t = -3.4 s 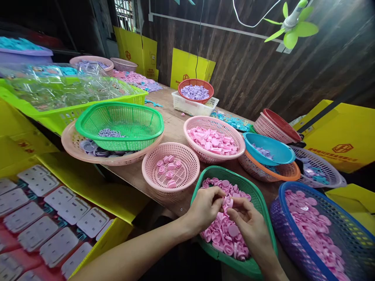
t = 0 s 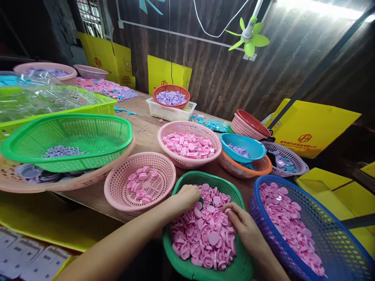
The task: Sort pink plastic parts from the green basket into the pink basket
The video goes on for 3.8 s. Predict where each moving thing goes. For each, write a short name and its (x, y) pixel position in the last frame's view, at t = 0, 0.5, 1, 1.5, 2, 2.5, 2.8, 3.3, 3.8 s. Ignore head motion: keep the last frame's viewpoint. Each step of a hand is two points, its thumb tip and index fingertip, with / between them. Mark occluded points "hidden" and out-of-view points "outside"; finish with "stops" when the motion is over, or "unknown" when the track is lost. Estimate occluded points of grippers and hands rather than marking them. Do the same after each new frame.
small pink plastic part: hidden hidden (210, 209) (207, 208) (201, 210) hidden hidden hidden hidden
left hand: (197, 200)/(198, 201) (197, 202)/(199, 200) (206, 208)/(211, 205) (202, 212)/(200, 207) (201, 216)/(204, 205) (160, 179)/(163, 167) (195, 201)/(199, 198) (199, 206)/(202, 208) (204, 210)/(206, 213)

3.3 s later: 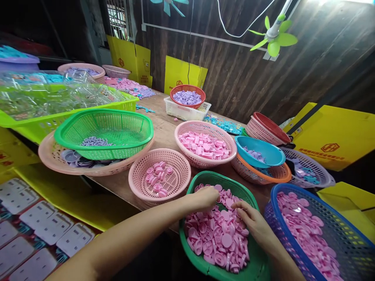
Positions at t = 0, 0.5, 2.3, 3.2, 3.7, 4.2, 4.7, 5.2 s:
small pink plastic part: hidden hidden hidden (245, 222) (255, 222) (225, 210) (224, 210) (220, 213)
left hand: (213, 204)/(215, 207) (217, 209)/(219, 212) (216, 230)/(226, 213) (224, 202)/(229, 203) (231, 206)/(234, 207) (221, 217)/(226, 215) (223, 213)/(227, 210) (218, 210)/(227, 210)

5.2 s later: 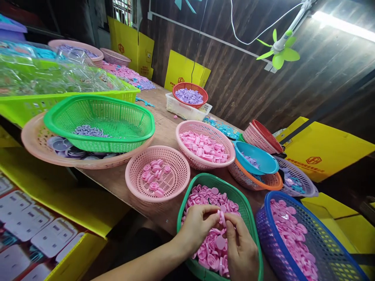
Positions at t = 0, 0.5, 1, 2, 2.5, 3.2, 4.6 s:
small pink plastic part: hidden hidden hidden hidden hidden (232, 226) (224, 220)
left hand: (221, 216)/(228, 216) (219, 213)/(226, 209) (219, 216)/(227, 214) (181, 178)/(183, 169) (202, 227)/(203, 231) (225, 220)/(223, 221) (225, 223)/(224, 216)
right hand: (228, 224)/(223, 217) (227, 222)/(225, 210) (227, 219)/(224, 212) (228, 219)/(224, 212) (228, 218)/(222, 217) (234, 223)/(227, 216) (224, 228)/(223, 215)

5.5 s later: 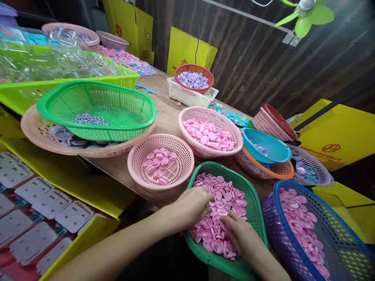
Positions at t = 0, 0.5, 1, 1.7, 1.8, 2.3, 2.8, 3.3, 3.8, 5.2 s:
small pink plastic part: hidden hidden hidden (246, 216) (246, 217) (243, 219) (231, 210) (230, 211) (239, 208) (233, 217)
right hand: (231, 230)/(220, 221) (234, 219)/(230, 209) (230, 236)/(225, 230) (244, 221)/(243, 208) (245, 222)/(244, 209) (242, 226)/(240, 214) (232, 219)/(230, 206) (234, 216)/(233, 205) (238, 215)/(239, 203) (235, 227)/(233, 212)

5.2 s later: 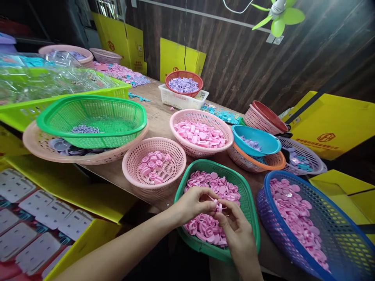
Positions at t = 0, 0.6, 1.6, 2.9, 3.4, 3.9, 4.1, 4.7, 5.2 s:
small pink plastic part: hidden hidden hidden (240, 214) (223, 208) (218, 206) (216, 203) hidden hidden
left hand: (220, 205)/(222, 201) (218, 215)/(220, 205) (200, 224)/(204, 220) (218, 225)/(218, 230) (222, 208)/(223, 204) (217, 212)/(218, 204) (216, 209)/(218, 201) (193, 202)/(200, 187) (193, 224)/(196, 211)
right hand: (220, 214)/(219, 202) (216, 213)/(217, 205) (219, 211)/(216, 213) (241, 217)/(240, 207) (225, 212)/(226, 202) (219, 212)/(220, 205) (217, 209)/(219, 203) (222, 224)/(215, 224) (216, 214)/(208, 208)

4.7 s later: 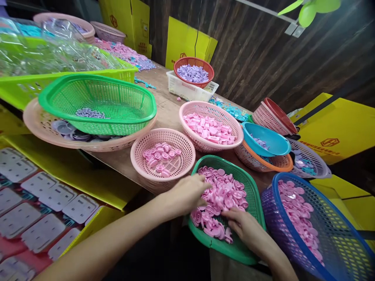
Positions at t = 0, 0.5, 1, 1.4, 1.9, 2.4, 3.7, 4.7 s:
small pink plastic part: hidden hidden hidden (240, 207) (235, 202) (233, 206) (230, 202) hidden
left hand: (204, 198)/(212, 184) (201, 219)/(204, 206) (207, 201)/(208, 197) (222, 227)/(222, 230) (239, 205)/(234, 205) (236, 207)/(231, 204) (232, 207)/(238, 197) (203, 184)/(211, 176)
right hand: (231, 221)/(224, 220) (224, 211)/(216, 204) (223, 219)/(218, 212) (243, 211)/(243, 212) (240, 206)/(237, 194) (233, 212)/(231, 197) (232, 205)/(229, 194) (225, 209)/(218, 206)

